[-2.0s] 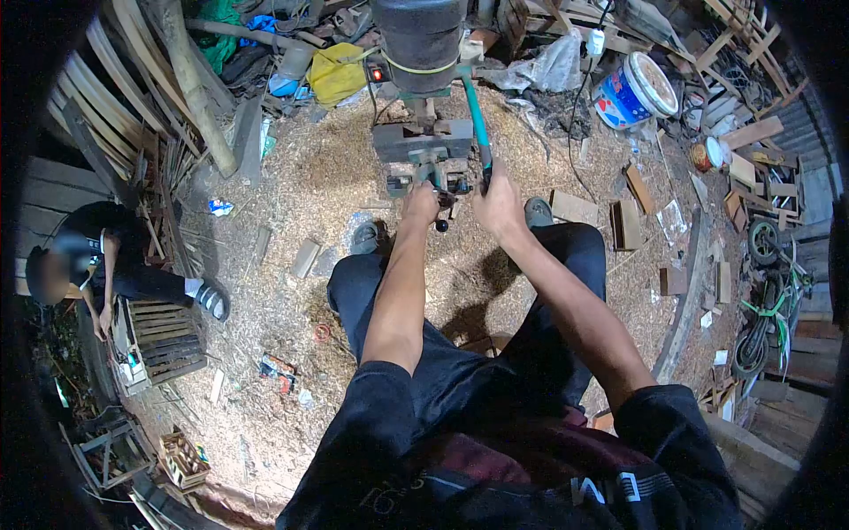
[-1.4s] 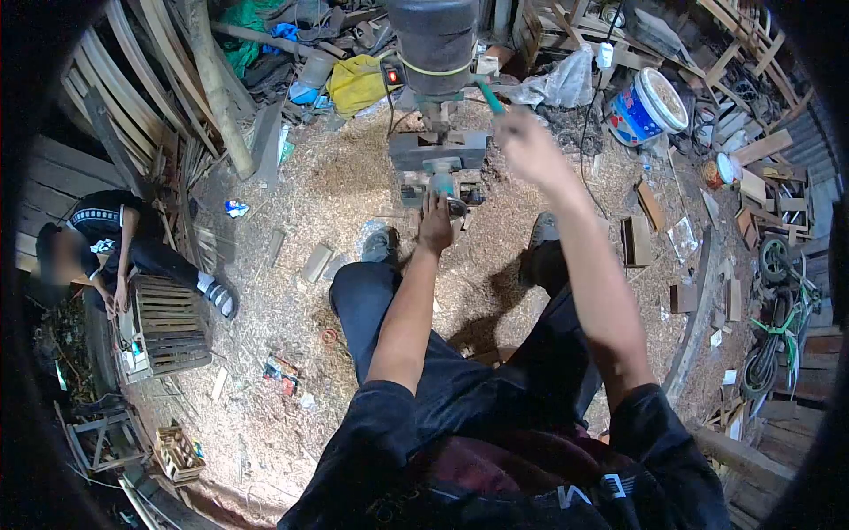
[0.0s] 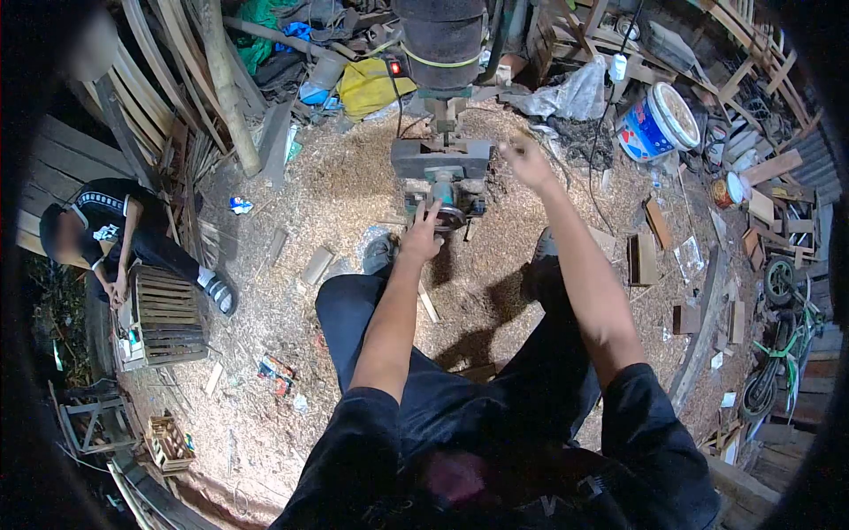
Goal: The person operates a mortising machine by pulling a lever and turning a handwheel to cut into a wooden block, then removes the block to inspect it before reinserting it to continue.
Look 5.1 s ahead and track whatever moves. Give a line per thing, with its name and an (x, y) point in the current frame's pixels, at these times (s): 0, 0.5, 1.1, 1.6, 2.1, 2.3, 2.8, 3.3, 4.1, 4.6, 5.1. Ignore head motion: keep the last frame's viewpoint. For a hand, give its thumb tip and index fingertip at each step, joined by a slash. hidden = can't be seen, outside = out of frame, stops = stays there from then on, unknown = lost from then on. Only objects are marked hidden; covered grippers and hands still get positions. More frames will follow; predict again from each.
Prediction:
teal machine lever with black grip: (501, 33) (506, 25) (510, 117) (500, 116) (494, 140) (491, 139) (502, 120) (501, 18) (501, 18) (501, 18) (511, 25)
crank handle with black ball knob: (434, 255) (434, 255) (434, 255) hidden hidden hidden hidden (430, 239) (422, 239) (415, 247) (415, 247)
left hand: (438, 240)/(436, 200) (431, 186)/(415, 160) (430, 214)/(420, 187) (442, 221)/(431, 199) (443, 220)/(433, 204) (445, 216)/(435, 206) (440, 218)/(434, 207) (432, 244)/(425, 238) (416, 249)/(413, 245) (417, 166)/(410, 159) (420, 107)/(412, 93)
right hand: (502, 144)/(514, 136) outside (543, 111)/(518, 154) (493, 150)/(509, 149) (493, 210)/(511, 183) (493, 211)/(507, 191) (501, 145)/(506, 126) (497, 112)/(501, 104) (470, 215)/(475, 205) (517, 26)/(529, 30) outside

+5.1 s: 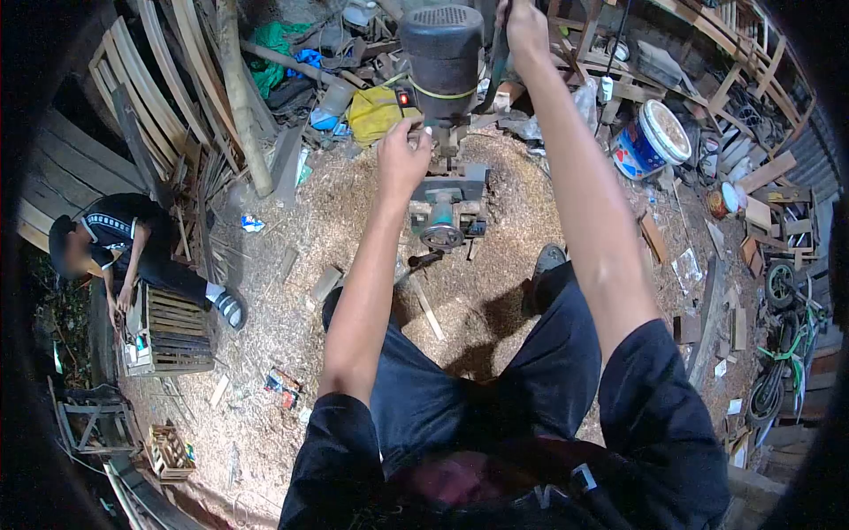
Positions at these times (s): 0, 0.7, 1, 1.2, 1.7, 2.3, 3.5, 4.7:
teal machine lever with black grip: (500, 60) (491, 130) (493, 146) (492, 150) (483, 158) (488, 141) (490, 61) (492, 142)
left hand: (426, 131)/(419, 119) (414, 193)/(409, 186) (435, 222)/(431, 210) (443, 233)/(440, 221) (444, 231)/(439, 223) (429, 248)/(419, 239) (411, 262)/(408, 260) (423, 233)/(417, 223)
right hand: outside/(497, 12) (484, 134)/(497, 143) (494, 181)/(500, 176) (495, 191)/(505, 179) (488, 223)/(504, 193) (494, 161)/(504, 152) outside (492, 180)/(509, 162)

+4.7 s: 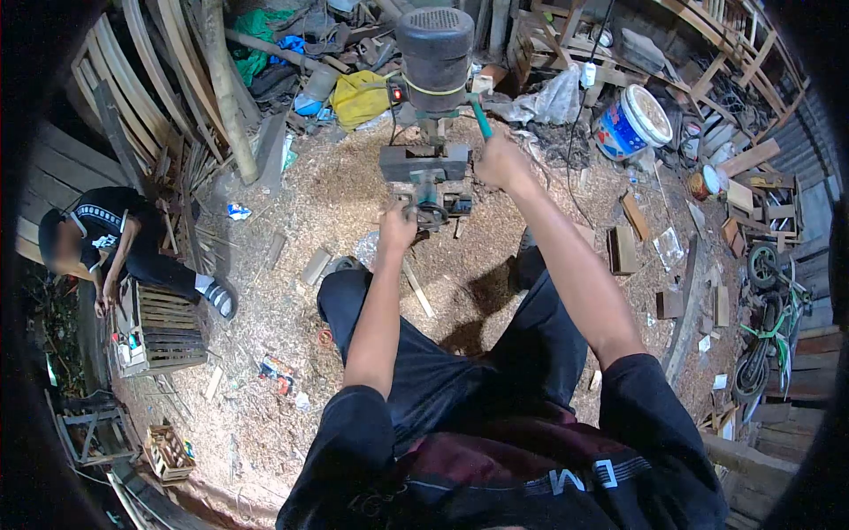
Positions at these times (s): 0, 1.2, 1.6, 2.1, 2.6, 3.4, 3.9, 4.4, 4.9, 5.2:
teal machine lever with black grip: (483, 125) (481, 68) (487, 57) (485, 129) (478, 143) (487, 70) (481, 64) (476, 115) (480, 135) (478, 151)
left hand: (414, 211)/(407, 203) (408, 261)/(394, 237) (406, 246)/(394, 233) (406, 205)/(401, 197) (424, 218)/(420, 201) (409, 264)/(389, 242) (401, 247)/(389, 237) (417, 212)/(416, 204) stops
right hand: (482, 160)/(497, 143) (492, 16)/(495, 30) outside/(498, 25) (502, 131)/(486, 161) (478, 209)/(493, 182) (490, 33)/(491, 55) (472, 11)/(485, 46) (475, 135)/(482, 140) (483, 178)/(494, 178) (475, 210)/(489, 202)

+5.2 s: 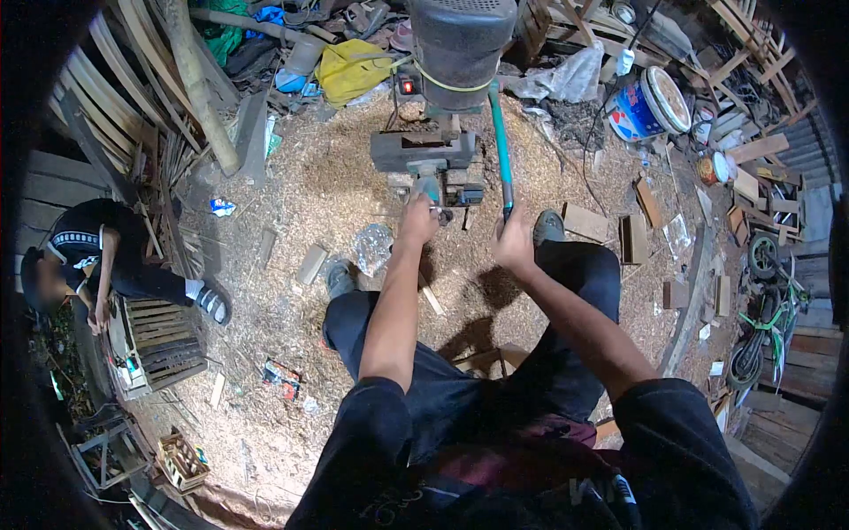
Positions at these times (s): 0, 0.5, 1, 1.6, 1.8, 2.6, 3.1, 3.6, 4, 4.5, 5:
teal machine lever with black grip: (501, 146) (495, 154) (492, 151) (554, 95) (543, 40) (533, 25) (533, 25) (533, 25) (533, 25) (560, 60) (518, 136)
round metal handwheel: (431, 215) (432, 212) (432, 212) (434, 213) (434, 215) (444, 209) (444, 209) (444, 209) (444, 209) (452, 213) (453, 213)
crank handle with black ball knob: hidden hidden hidden hidden hidden (398, 241) (409, 239) (446, 237) (455, 237) stops
left hand: (433, 212)/(427, 201) (433, 213)/(429, 202) (433, 213)/(429, 203) (431, 214)/(427, 201) (431, 217)/(421, 202) (403, 242)/(397, 249) (412, 240)/(401, 246) (456, 241)/(441, 236) (462, 243)/(449, 236) (447, 228)/(436, 209) (447, 233)/(436, 202)
right hand: (499, 219)/(515, 209) (491, 220)/(502, 208) (487, 217)/(498, 206) (567, 88)/(565, 88) outside (464, 192)/(463, 184) (475, 186)/(476, 176) (497, 173)/(497, 164) (566, 60)/(554, 59) (617, 18)/(572, 44) (541, 203)/(529, 232)

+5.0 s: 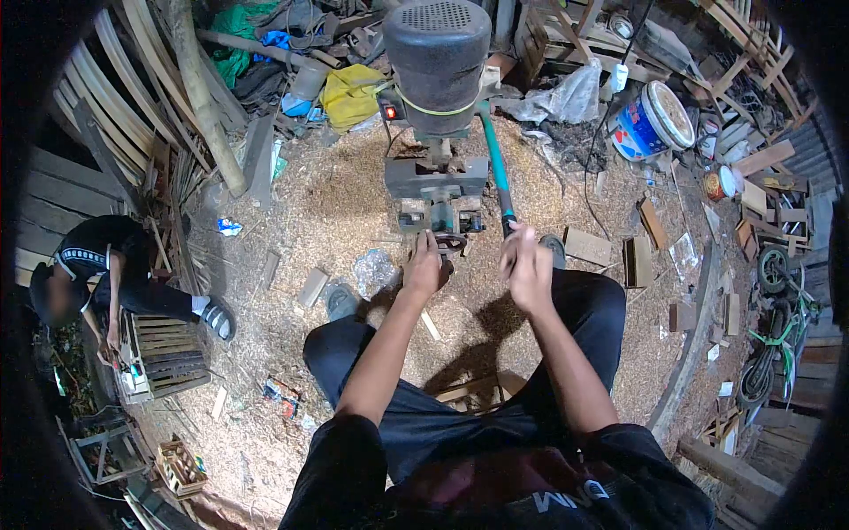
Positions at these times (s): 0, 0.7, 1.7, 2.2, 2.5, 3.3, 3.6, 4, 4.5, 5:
teal machine lever with black grip: (497, 164) (492, 167) (509, 137) (492, 173) (492, 174) (504, 172) (510, 163) (509, 161) (495, 173) (492, 179)
crank handle with black ball knob: (447, 267) (447, 267) hidden hidden hidden (422, 269) (416, 263) (419, 265) hidden hidden
left hand: (438, 261)/(427, 230) (438, 237)/(434, 233) (446, 267)/(424, 233) (436, 251)/(425, 229) (437, 242)/(429, 232) (424, 274)/(413, 266) (418, 272)/(416, 270) (414, 270)/(412, 268) (434, 258)/(428, 227) (439, 243)/(433, 230)
right hand: (519, 233)/(508, 263) (495, 242)/(509, 227) (504, 160)/(525, 167) (492, 241)/(504, 234) (491, 243)/(505, 234) (504, 214)/(507, 212) (510, 199)/(512, 202) (512, 190)/(517, 195) (491, 236)/(508, 242) (489, 242)/(500, 253)

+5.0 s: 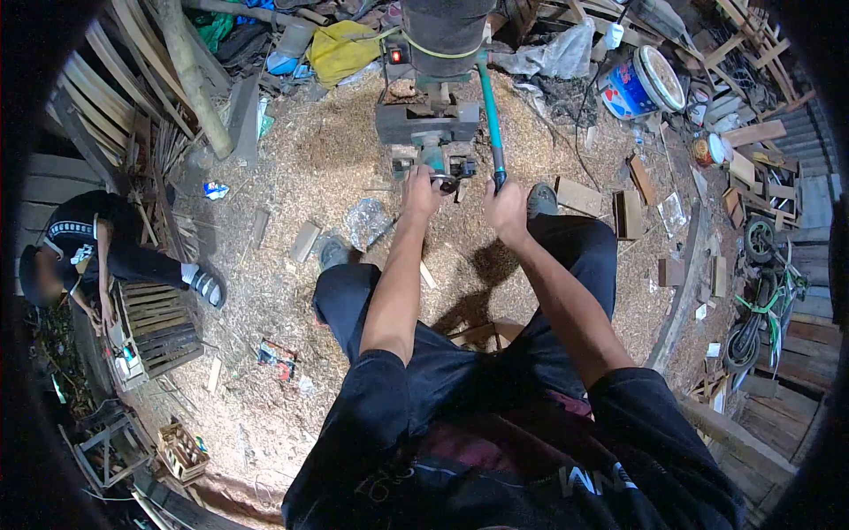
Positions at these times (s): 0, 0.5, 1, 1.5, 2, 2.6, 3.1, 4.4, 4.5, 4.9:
teal machine lever with black grip: (492, 119) (489, 122) (497, 113) (523, 64) (503, 102) (489, 121) stops
crank handle with black ball knob: hidden hidden (422, 200) (414, 207) (398, 215) (398, 215) (411, 208) (391, 215) (391, 215) hidden
left hand: (438, 184)/(431, 171) (438, 182)/(431, 172) (421, 207)/(410, 191) (409, 209)/(405, 212) (433, 184)/(423, 172) (437, 182)/(430, 172) (407, 215)/(400, 202) (430, 178)/(423, 170) (431, 179)/(424, 173) (418, 182)/(413, 175)
right hand: (491, 179)/(501, 190) (488, 186)/(497, 191) (499, 171)/(510, 168) (533, 63)/(539, 77) (507, 149)/(522, 155) (488, 184)/(499, 191) (492, 185)/(504, 181) (487, 188)/(498, 189) stops

